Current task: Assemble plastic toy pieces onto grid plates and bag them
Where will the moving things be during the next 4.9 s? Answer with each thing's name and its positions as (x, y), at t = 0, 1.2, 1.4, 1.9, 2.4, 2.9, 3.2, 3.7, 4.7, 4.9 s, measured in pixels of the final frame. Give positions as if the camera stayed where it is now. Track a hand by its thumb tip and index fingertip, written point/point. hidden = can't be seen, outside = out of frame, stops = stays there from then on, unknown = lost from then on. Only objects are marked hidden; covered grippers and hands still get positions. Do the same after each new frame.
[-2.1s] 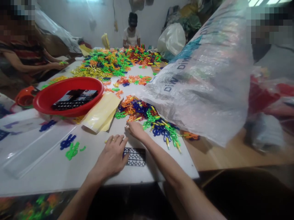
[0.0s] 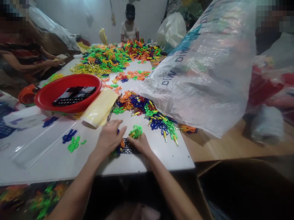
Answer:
black plastic grid plate: (128, 146) (126, 154) (126, 154) (126, 154) (126, 154) (123, 146) (119, 150) (123, 144) (128, 138) (129, 137)
orange toy with yellow stem: (122, 144) (104, 145) (104, 145) hidden hidden hidden hidden hidden hidden hidden
blue toy with yellow stem: hidden hidden hidden (140, 136) (138, 137) (134, 124) (125, 141) hidden hidden hidden
dark red toy with yellow stem: hidden hidden hidden (143, 138) (143, 138) (143, 138) (143, 138) (143, 138) (122, 137) hidden
left hand: (121, 126)/(120, 122) (121, 142)/(120, 143) (120, 147)/(118, 147) (119, 137)/(119, 133) (119, 133)/(119, 130) (116, 132)/(116, 131) (120, 134)/(117, 127) (117, 144)/(121, 137) (121, 131)/(118, 127) (123, 134)/(120, 125)

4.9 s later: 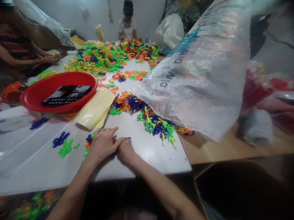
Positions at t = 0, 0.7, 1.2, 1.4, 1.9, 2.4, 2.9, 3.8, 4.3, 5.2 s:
black plastic grid plate: (127, 141) (125, 152) (120, 157) (121, 154) (123, 147) (119, 149) (121, 145) (123, 146) (121, 152) (123, 155)
green toy with yellow stem: hidden (135, 135) (123, 140) (120, 141) hidden hidden hidden hidden hidden hidden
blue toy with yellow stem: hidden hidden hidden hidden hidden (130, 149) (114, 147) hidden hidden hidden
left hand: (121, 137)/(117, 128) (122, 138)/(123, 135) (129, 143)/(123, 131) (122, 137)/(122, 130) (116, 134)/(117, 133) (114, 137)/(115, 136) (123, 149)/(118, 133) (119, 150)/(120, 136) (118, 149)/(121, 138) (121, 141)/(122, 137)
right hand: (117, 148)/(114, 146) (130, 140)/(134, 139) (123, 146)/(120, 146) (119, 145)/(118, 143) (143, 113)/(143, 106) (119, 155)/(119, 156) (118, 153)/(115, 151) (118, 161)/(116, 159) (141, 133)/(140, 133) (123, 152)/(128, 154)

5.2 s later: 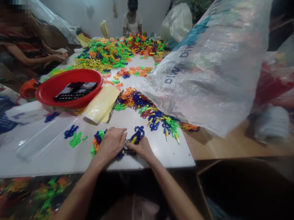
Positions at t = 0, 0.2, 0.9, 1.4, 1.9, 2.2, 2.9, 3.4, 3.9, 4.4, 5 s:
black plastic grid plate: (127, 147) (127, 153) (127, 145) (127, 141) (127, 139) (127, 139) (127, 142) (128, 147) (128, 148) (127, 149) (126, 140)
green toy with yellow stem: hidden hidden hidden hidden hidden (140, 110) (133, 113) (126, 125) (131, 131) (126, 136) (120, 133)
yellow toy with stem: hidden hidden hidden hidden hidden hidden hidden (152, 112) (152, 112) (152, 112) (138, 122)
right hand: (127, 144)/(132, 147) (129, 144)/(130, 146) (125, 144)/(123, 142) (138, 116)/(138, 117) (134, 117)/(135, 116) (147, 110)/(145, 110) (139, 119)/(139, 118) (128, 136)/(129, 134) (126, 137)/(128, 137) (124, 140)/(124, 139) (142, 132)/(139, 133)

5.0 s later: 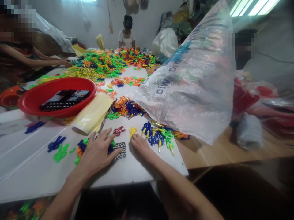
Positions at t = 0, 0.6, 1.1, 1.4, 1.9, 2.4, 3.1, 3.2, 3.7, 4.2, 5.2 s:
black plastic grid plate: (119, 150) (118, 152) (119, 145) (119, 150) (126, 154) (125, 157) (126, 152) (126, 152) (125, 154) (125, 157) (122, 152)
yellow toy with stem: (133, 131) (125, 153) (113, 150) (112, 150) (122, 153) hidden hidden hidden hidden hidden hidden
blue toy with yellow stem: hidden hidden hidden hidden (133, 143) (137, 148) hidden hidden hidden hidden hidden
blue toy with yellow stem: hidden hidden hidden hidden (144, 138) (144, 138) (142, 135) (142, 135) (137, 152) (135, 146) hidden
left hand: (120, 146)/(118, 135) (119, 145)/(119, 136) (121, 150)/(117, 135) (117, 149)/(118, 137) (126, 148)/(124, 136) (129, 143)/(127, 136) (128, 142)/(126, 135) (127, 142)/(126, 136) (125, 142)/(124, 137) (128, 144)/(125, 136) (121, 144)/(123, 137)
right hand: (136, 141)/(134, 142) (122, 155)/(122, 153) (117, 157)/(116, 156) (139, 139)/(137, 139) (143, 149)/(140, 145) (126, 153)/(124, 150) (136, 146)/(134, 144) (137, 144)/(135, 144) (146, 161)/(143, 156) (125, 151)/(126, 154) (140, 142)/(140, 136)

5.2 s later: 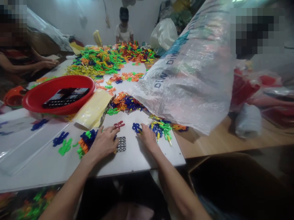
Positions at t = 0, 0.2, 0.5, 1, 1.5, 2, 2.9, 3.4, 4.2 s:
blue toy with yellow stem: (137, 128) (129, 127) (128, 130) (120, 132) hidden hidden hidden hidden hidden
blue toy with yellow stem: hidden hidden hidden hidden hidden hidden (130, 128) (129, 139) (116, 139)
left hand: (119, 137)/(120, 131) (121, 133)/(121, 129) (121, 132)/(121, 125) (124, 133)/(121, 123) (119, 130)/(119, 128) (118, 131)/(118, 131) (121, 132)/(121, 132) (121, 132)/(120, 132) (123, 137)/(121, 128)
right hand: (138, 135)/(138, 130) (131, 136)/(131, 131) (122, 137)/(123, 139) (121, 139)/(120, 136) (117, 138)/(116, 136) (142, 131)/(137, 131) (136, 137)/(132, 130) (126, 147)/(126, 142) (122, 149)/(119, 143)

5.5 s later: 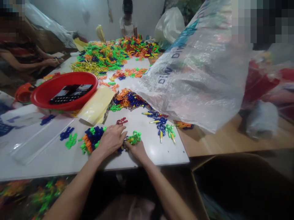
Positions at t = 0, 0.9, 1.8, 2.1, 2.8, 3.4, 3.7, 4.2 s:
black plastic grid plate: (124, 146) (123, 143) (123, 144) (123, 146) (121, 143) (119, 144) (117, 146) (118, 137)
blue toy with yellow stem: hidden hidden (132, 129) (124, 133) hidden hidden hidden hidden
dark red toy with yellow stem: hidden hidden (161, 114) (161, 114) (146, 123) (132, 133) (127, 141) (114, 138)
left hand: (126, 132)/(125, 129) (120, 134)/(124, 131) (123, 128)/(125, 123) (129, 131)/(126, 121) (117, 129)/(119, 129) (122, 130)/(122, 130) (121, 132)/(118, 138) (124, 139)/(119, 136)
right hand: (125, 143)/(127, 145) (143, 118)/(143, 118) (124, 136)/(125, 138) (126, 137)/(123, 135) (152, 115)/(151, 116) (139, 137)/(137, 133) (124, 146)/(124, 147) (121, 149)/(118, 147)

